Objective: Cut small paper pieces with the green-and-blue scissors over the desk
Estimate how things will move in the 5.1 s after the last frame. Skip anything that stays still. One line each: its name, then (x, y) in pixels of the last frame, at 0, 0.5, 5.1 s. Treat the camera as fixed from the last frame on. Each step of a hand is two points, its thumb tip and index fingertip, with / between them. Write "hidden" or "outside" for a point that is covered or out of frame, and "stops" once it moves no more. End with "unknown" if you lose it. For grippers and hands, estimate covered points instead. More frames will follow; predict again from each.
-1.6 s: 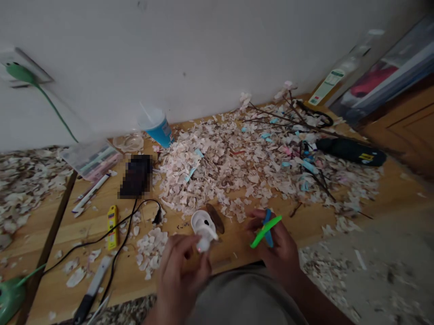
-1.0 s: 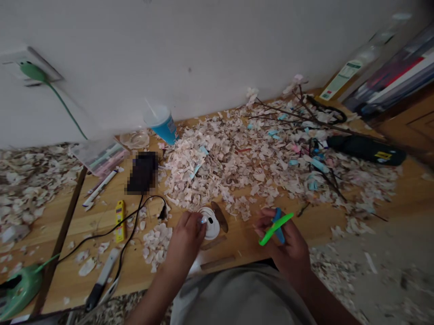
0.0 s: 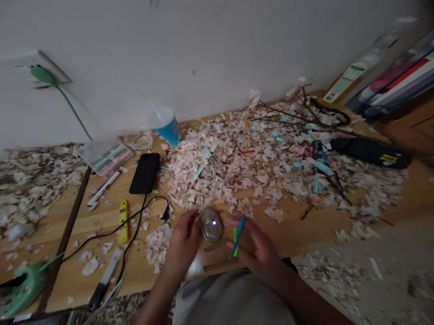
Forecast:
green-and-blue scissors: (237, 237) (264, 215) (273, 202)
left hand: (200, 217)/(200, 211) (222, 224)/(213, 204) unknown
right hand: (236, 246)/(231, 222) (253, 221)/(256, 205) (257, 208)/(260, 193)

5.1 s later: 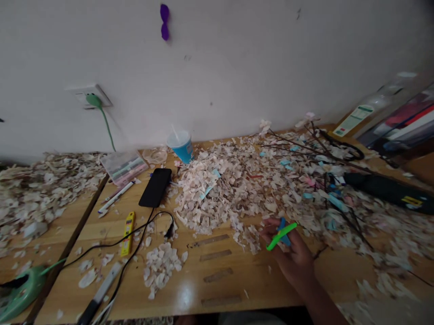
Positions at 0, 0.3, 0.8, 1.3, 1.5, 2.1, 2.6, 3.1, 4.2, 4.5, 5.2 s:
green-and-blue scissors: (282, 234) (281, 223) (286, 234) (280, 231) (272, 228) (256, 210) (248, 214) (243, 212) stops
small pale pink paper piece: hidden hidden hidden (174, 200) (210, 204) (229, 201) (227, 202) (233, 208) (231, 205) stops
right hand: (265, 238)/(269, 222) (261, 230)/(266, 216) (270, 231)/(267, 227) (265, 232)/(264, 221) (262, 231)/(259, 222) (255, 217)/(253, 212) (249, 224)/(251, 206) (248, 225)/(248, 207) (250, 222)/(248, 211) stops

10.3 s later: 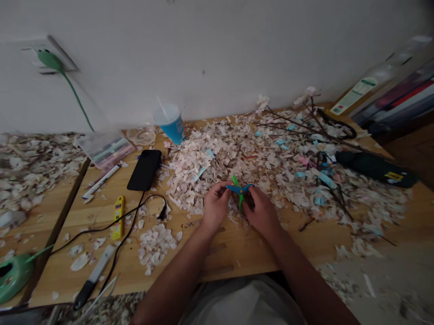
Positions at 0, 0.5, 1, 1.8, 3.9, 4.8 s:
green-and-blue scissors: (240, 190) (239, 190) (240, 191) (240, 191) hidden (264, 216)
left hand: (233, 188)/(232, 185) (234, 188)/(231, 184) (234, 188)/(231, 186) (232, 188)/(232, 185) (173, 254)/(173, 233) (224, 208)/(227, 205)

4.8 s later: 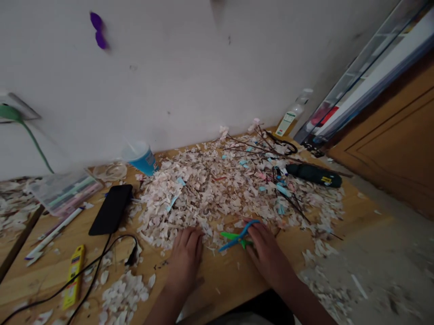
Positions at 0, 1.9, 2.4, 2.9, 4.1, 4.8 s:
green-and-blue scissors: (239, 238) (241, 257) (234, 254) (255, 262) (220, 223) (209, 211)
small pale pink paper piece: hidden hidden hidden hidden (196, 212) (182, 212)
right hand: (250, 245)/(241, 230) (234, 258)/(234, 246) (231, 257)/(231, 244) (248, 252)/(248, 243) (217, 221)/(212, 212) (213, 221)/(212, 204)

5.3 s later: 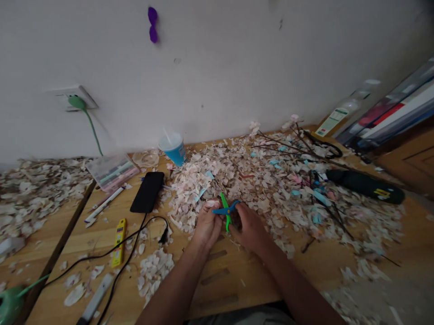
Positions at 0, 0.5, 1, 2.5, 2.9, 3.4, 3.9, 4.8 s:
green-and-blue scissors: (227, 211) (229, 209) (229, 208) (232, 207) (232, 205) (230, 209) (229, 209) (243, 216)
left hand: (219, 202)/(217, 205) (224, 206)/(221, 205) (224, 205)/(222, 205) (224, 205)/(223, 208) (225, 205)/(224, 206) (226, 207)/(223, 205) (224, 206)/(223, 205) (222, 204)/(218, 205)
right hand: (232, 223)/(232, 207) (233, 222)/(232, 208) (234, 221)/(232, 207) (239, 215)/(233, 207) (239, 215)/(235, 205) (236, 222)/(233, 207) (236, 221)/(233, 211) (241, 224)/(239, 205)

